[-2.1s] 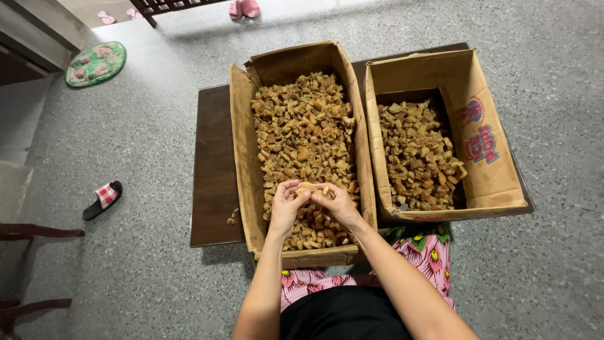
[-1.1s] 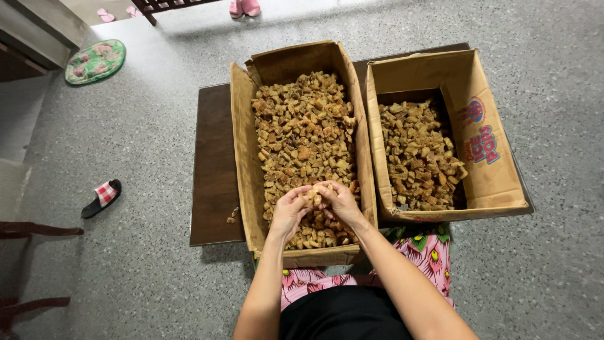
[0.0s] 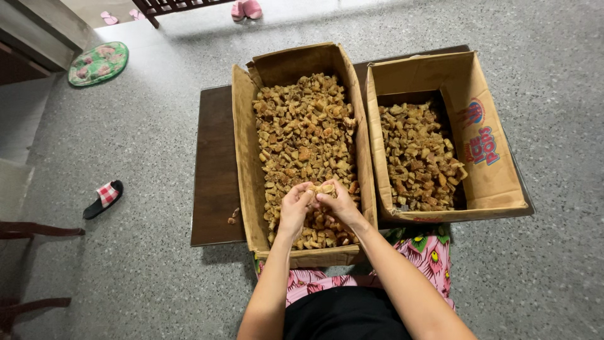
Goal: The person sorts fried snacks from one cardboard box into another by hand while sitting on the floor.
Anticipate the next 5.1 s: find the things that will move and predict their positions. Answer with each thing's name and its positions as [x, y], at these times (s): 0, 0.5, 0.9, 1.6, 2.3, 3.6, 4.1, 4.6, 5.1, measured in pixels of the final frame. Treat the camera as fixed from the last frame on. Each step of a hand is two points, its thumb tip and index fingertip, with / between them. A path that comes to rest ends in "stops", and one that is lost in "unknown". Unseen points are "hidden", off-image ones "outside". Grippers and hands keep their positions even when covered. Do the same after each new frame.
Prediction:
handful of fried snacks: [322, 190] [318, 192] [329, 195] [332, 194] [333, 193] [338, 189] [427, 130] hidden hidden
left hand: [310, 189]/[312, 182] [302, 189]/[308, 189] [319, 191]/[322, 189] [288, 181]/[292, 177] [325, 200]/[327, 185] [300, 183]/[301, 170] [285, 193]/[278, 184] [327, 196]/[297, 172] [331, 220]/[321, 190]
right hand: [316, 193]/[320, 186] [320, 190]/[321, 186] [334, 180]/[324, 177] [337, 177]/[330, 180] [349, 170]/[330, 177] [353, 170]/[336, 173] [460, 102]/[447, 114] [336, 171]/[341, 164] [340, 179]/[341, 175]

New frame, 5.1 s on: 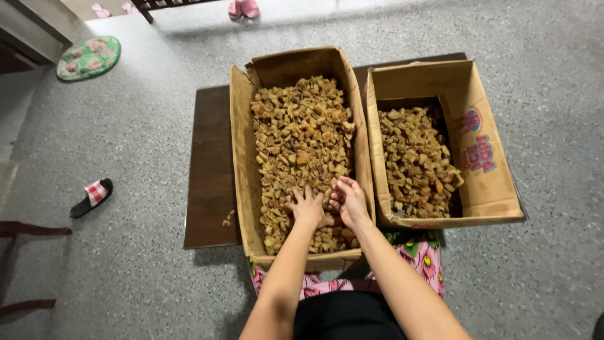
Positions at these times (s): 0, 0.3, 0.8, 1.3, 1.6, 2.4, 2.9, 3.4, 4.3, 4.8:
handful of fried snacks: hidden [308, 200] [328, 197] [332, 200] [330, 198] [331, 202] [320, 201] [329, 199] [332, 200] [336, 202]
small fried snack scrap: hidden hidden hidden hidden hidden hidden hidden hidden [240, 174] [232, 222]
left hand: [330, 225]/[320, 193] [327, 220]/[317, 200] [318, 199]/[326, 180] [302, 192]/[307, 173] [321, 196]/[316, 184] [319, 197]/[320, 191] [313, 194]/[309, 191] [303, 187]/[314, 191] [241, 183]/[238, 177] [233, 217]/[222, 215]
right hand: [340, 184]/[341, 180] [341, 185]/[342, 182] [345, 176]/[324, 180] [342, 180]/[322, 177] [334, 183]/[324, 183] [340, 182]/[320, 184] [323, 194]/[317, 190] [339, 182]/[323, 186] [343, 181]/[325, 182] [342, 186]/[331, 185]

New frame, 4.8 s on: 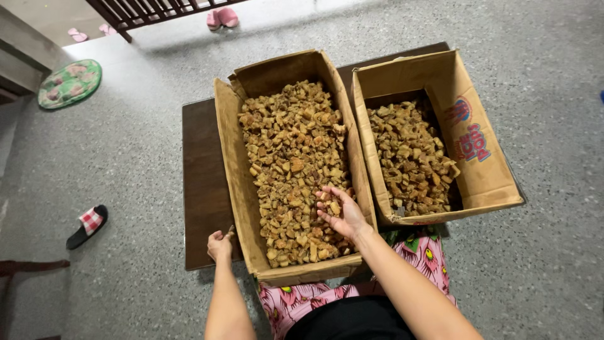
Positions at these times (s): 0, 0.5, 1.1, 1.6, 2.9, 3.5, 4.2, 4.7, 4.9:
handful of fried snacks: [331, 204] [339, 200] [329, 199] [327, 205] [347, 187] hidden hidden hidden hidden
handful of fried snacks: hidden hidden hidden hidden hidden hidden [323, 218] [322, 198] [317, 200]
left hand: [230, 229]/[219, 228] [286, 163]/[289, 155] [306, 183]/[309, 178] [310, 193]/[321, 192] [295, 194]/[293, 189] [351, 241]/[335, 202] [337, 230]/[328, 208] [299, 181]/[306, 175] [272, 197]/[282, 192]
right hand: [336, 188]/[325, 188] [351, 183]/[335, 184] [335, 181]/[325, 182] [327, 189]/[318, 191] [355, 168]/[342, 169] [403, 120]/[408, 116] [338, 188]/[338, 185] [349, 177]/[324, 178] [349, 176]/[322, 176]

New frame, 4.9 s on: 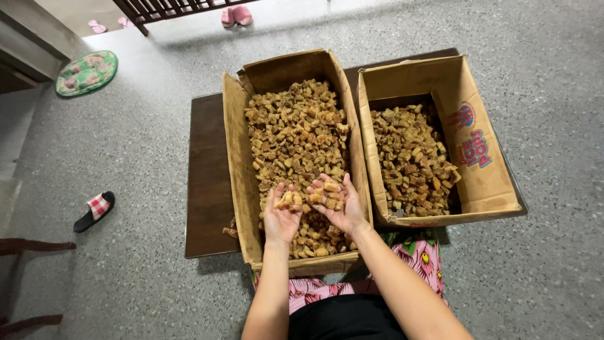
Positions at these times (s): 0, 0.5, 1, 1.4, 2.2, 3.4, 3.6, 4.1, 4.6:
handful of fried snacks: [315, 196] [325, 196] [322, 198] [331, 197] [330, 195] [326, 198] [325, 202] [327, 198] [328, 193]
left hand: [271, 192]/[282, 187] [311, 198]/[308, 190] [310, 193]/[309, 177] [329, 192]/[336, 178] [320, 172]/[331, 167] [312, 188]/[313, 185] [314, 190]/[317, 186] [300, 178]/[312, 185] [311, 190]/[310, 175]
right hand: [348, 174]/[322, 174] [338, 183]/[320, 176] [342, 180]/[319, 180] [344, 178]/[323, 180] [342, 177]/[322, 179] [335, 180]/[319, 181] [329, 185]/[317, 184] [336, 180]/[322, 185] [346, 176]/[323, 177]

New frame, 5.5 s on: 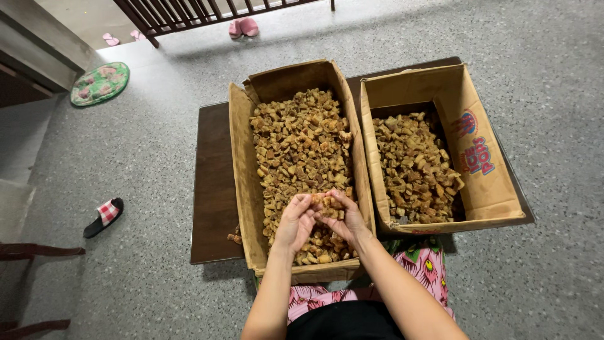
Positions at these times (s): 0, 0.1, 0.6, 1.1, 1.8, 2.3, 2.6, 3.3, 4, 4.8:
handful of fried snacks: [327, 205] [326, 206] [325, 205] [323, 207] [324, 208] [324, 207] [327, 209] [412, 178] hidden hidden
left hand: [306, 198]/[309, 197] [305, 195]/[305, 195] [315, 205]/[315, 193] [313, 197]/[316, 197] [308, 196]/[314, 197] [297, 199]/[308, 199] [318, 209]/[321, 200] [296, 198]/[295, 194] [333, 172]/[315, 140] [265, 161]/[267, 151]
right hand: [335, 190]/[327, 193] [334, 192]/[326, 193] [328, 196]/[319, 193] [328, 194]/[318, 198] [334, 187]/[319, 200] [340, 187]/[321, 196] [340, 187]/[319, 194] [416, 158]/[430, 148] [321, 156]/[339, 127] [329, 164]/[330, 148]

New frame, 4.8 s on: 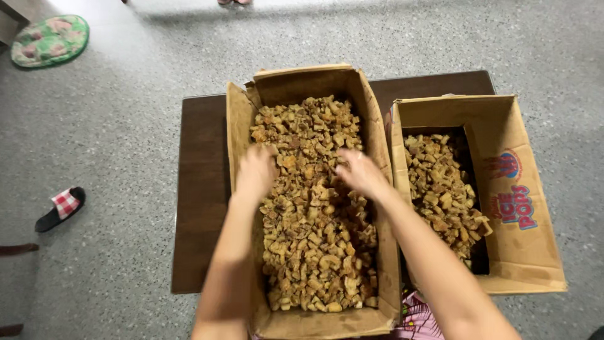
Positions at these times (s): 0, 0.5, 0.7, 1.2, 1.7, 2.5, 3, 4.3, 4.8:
handful of fried snacks: hidden hidden hidden hidden hidden [335, 184] [331, 194] [321, 203] [320, 205]
left hand: [268, 161]/[269, 151] [312, 188]/[295, 172] [317, 206]/[305, 192] [300, 186]/[295, 156] [275, 210]/[280, 187] [283, 191]/[286, 190] [295, 225]/[289, 208] [322, 208]/[321, 197] [318, 210]/[311, 196]
right hand: [334, 168]/[336, 151] [314, 209]/[325, 184] [313, 218]/[325, 194] [336, 191]/[339, 181] [320, 202]/[330, 187] [327, 178]/[334, 173] [326, 189]/[333, 182] [339, 188]/[318, 189] [332, 194]/[323, 191]

